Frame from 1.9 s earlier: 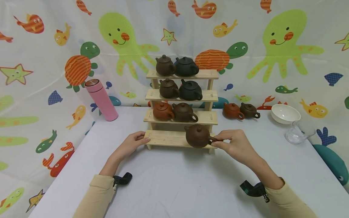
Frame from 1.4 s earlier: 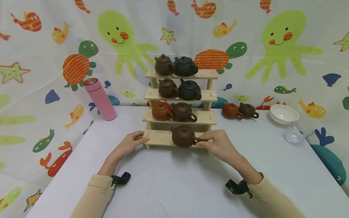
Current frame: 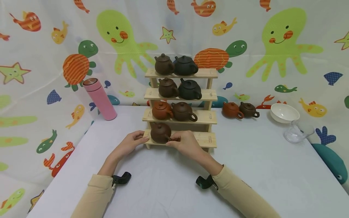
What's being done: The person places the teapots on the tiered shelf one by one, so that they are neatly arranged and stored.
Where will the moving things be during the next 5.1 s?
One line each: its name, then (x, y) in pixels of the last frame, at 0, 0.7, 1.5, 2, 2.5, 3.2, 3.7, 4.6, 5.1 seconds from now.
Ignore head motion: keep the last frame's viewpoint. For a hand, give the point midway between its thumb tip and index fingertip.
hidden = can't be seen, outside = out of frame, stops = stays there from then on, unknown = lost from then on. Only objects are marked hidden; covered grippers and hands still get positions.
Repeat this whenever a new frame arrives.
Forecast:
orange-red clay teapot: (231, 110) (231, 110) (231, 110) (231, 110) (231, 110) (232, 110) (233, 112) (234, 119) (235, 122)
right hand: (164, 145) (169, 140) (202, 113) (225, 108) (237, 113) (234, 117) (231, 123) (237, 129) (241, 131)

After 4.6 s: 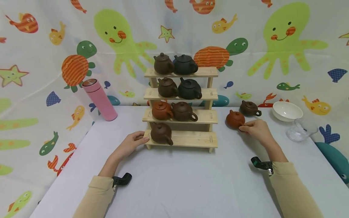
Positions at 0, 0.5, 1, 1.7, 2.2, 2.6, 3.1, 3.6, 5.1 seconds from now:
orange-red clay teapot: (235, 119) (235, 122) (231, 128) (218, 136) (202, 137) (193, 136) (186, 135) (182, 135) (180, 134)
right hand: (238, 128) (242, 130) (241, 134) (228, 141) (211, 142) (201, 143) (194, 146) (189, 147) (217, 122)

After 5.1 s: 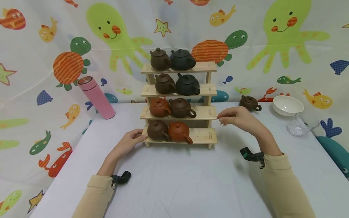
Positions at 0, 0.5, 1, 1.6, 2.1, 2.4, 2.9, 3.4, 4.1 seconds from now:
small dark brown clay teapot: (249, 104) (249, 104) (249, 104) (249, 104) (248, 106) (248, 106) (247, 107) (246, 111) (238, 121)
right hand: (216, 119) (238, 110) (253, 112) (257, 110) (248, 112) (247, 112) (248, 114) (251, 116) (250, 125)

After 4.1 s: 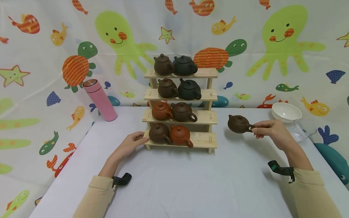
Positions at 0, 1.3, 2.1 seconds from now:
small dark brown clay teapot: (238, 124) (205, 135) (201, 136)
right hand: (250, 130) (215, 138) (210, 145)

